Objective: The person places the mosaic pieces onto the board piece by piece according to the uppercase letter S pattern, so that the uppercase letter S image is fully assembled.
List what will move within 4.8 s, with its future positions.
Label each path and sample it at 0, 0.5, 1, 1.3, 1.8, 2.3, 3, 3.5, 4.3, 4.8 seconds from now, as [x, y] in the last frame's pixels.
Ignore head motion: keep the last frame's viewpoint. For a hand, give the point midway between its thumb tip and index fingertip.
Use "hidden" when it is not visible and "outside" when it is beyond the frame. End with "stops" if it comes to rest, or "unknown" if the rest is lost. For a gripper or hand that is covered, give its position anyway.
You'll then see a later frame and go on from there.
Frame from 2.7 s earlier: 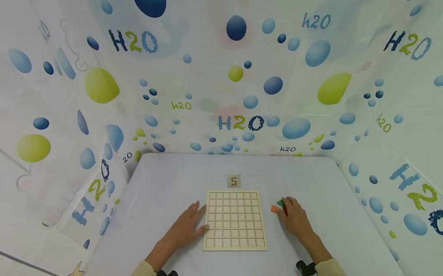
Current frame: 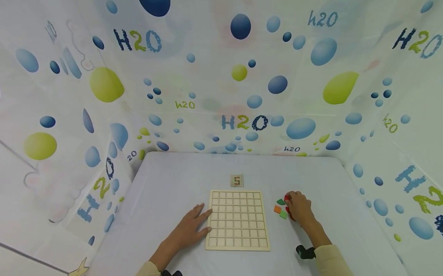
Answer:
red quarter-circle mosaic piece: [287, 198] [277, 195] [265, 196] [258, 197] [250, 199] [246, 200] stops
right hand: [281, 200] [270, 196] [258, 197] [252, 197] [243, 200] [239, 202] [236, 202] [237, 204] [245, 203] [270, 207]

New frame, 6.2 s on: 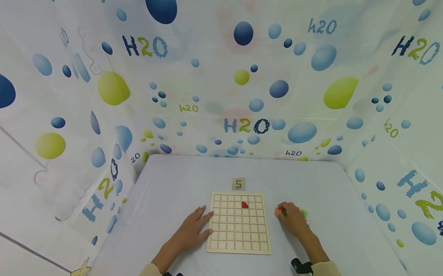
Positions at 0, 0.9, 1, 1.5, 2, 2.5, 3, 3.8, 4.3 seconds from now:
orange square mosaic piece: [278, 212] [262, 202] [257, 201] [241, 204] stops
right hand: [273, 212] [256, 201] [252, 201] [234, 203] [231, 205] [231, 206] [245, 200] [275, 205] [272, 204]

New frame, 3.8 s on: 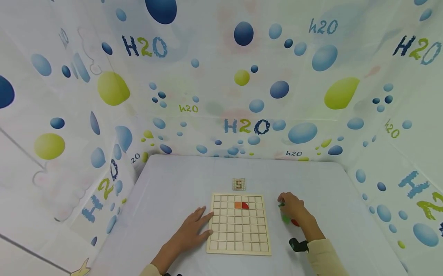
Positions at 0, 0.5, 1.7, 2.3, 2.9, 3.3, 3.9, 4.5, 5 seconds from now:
dark green quarter-circle mosaic piece: [282, 205] [281, 202] [276, 206] [273, 205] [252, 200] [235, 201] [231, 205] stops
right hand: [275, 206] [272, 205] [271, 208] [268, 206] [246, 201] [230, 201] [225, 204] stops

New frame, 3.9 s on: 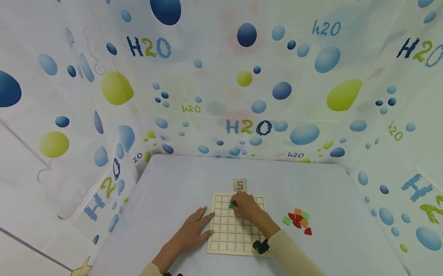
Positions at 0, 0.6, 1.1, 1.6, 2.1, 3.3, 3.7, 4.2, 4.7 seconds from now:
light green square mosaic piece: [287, 221] [287, 221] [287, 221] [286, 220] [286, 219] [286, 220] [284, 219] [270, 210] [246, 210]
right hand: [226, 205] [227, 207] [228, 206] [254, 204] [282, 218] [280, 222] [277, 220] [263, 211] [238, 210]

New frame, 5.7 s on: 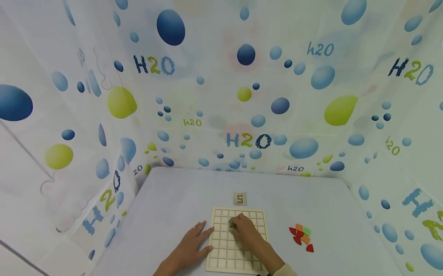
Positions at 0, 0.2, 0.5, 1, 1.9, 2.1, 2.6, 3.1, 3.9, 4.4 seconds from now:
right hand: [224, 230] [225, 230] [225, 230] [229, 228] [266, 222] [275, 223] [281, 229] [285, 229] [282, 230] [281, 230]

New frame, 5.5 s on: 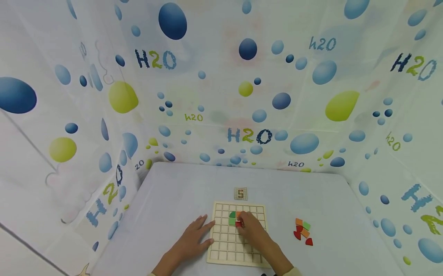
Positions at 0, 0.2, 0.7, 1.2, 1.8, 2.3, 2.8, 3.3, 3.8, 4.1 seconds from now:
right hand: [232, 225] [226, 229] [225, 231] [226, 230] [226, 229] [246, 224] [292, 218] [301, 226] stops

